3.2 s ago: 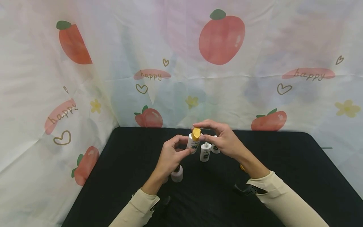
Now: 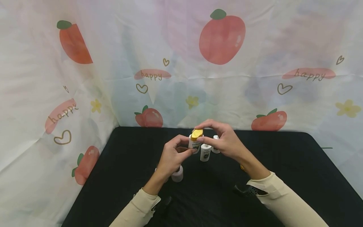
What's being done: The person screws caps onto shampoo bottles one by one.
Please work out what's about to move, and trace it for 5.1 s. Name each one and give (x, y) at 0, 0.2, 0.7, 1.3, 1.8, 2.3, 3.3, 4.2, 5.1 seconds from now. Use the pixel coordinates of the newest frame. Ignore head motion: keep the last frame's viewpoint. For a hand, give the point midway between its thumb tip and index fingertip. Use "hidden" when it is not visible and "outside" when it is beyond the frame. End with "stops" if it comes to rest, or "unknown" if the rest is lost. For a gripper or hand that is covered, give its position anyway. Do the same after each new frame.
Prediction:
small white shampoo bottle: (195, 145) (195, 145) (194, 145) (195, 145) (196, 146) (197, 147) (195, 146) (195, 156) (192, 165)
gold oval bottle cap: (197, 134) (197, 134) (197, 134) (197, 133) (199, 134) (199, 134) (197, 135) (195, 146) (193, 154)
left hand: (201, 145) (201, 145) (201, 145) (201, 145) (203, 146) (203, 146) (202, 146) (201, 149) (199, 158)
right hand: (204, 135) (204, 134) (204, 135) (204, 134) (205, 135) (205, 136) (204, 136) (201, 147) (199, 154)

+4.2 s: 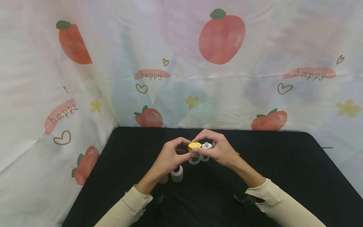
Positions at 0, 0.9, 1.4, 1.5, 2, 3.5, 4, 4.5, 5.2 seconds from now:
small white shampoo bottle: (195, 156) (192, 165) (191, 168) (191, 169) (191, 170) (193, 172) stops
gold oval bottle cap: (195, 146) (193, 154) (191, 159) (191, 159) (192, 161) stops
left hand: (201, 150) (199, 158) (198, 162) (198, 162) (198, 165) (200, 168) (198, 160) (202, 150) (208, 145)
right hand: (201, 147) (198, 154) (197, 158) (197, 158) (197, 161) (200, 163) (209, 160) (219, 155) (230, 151)

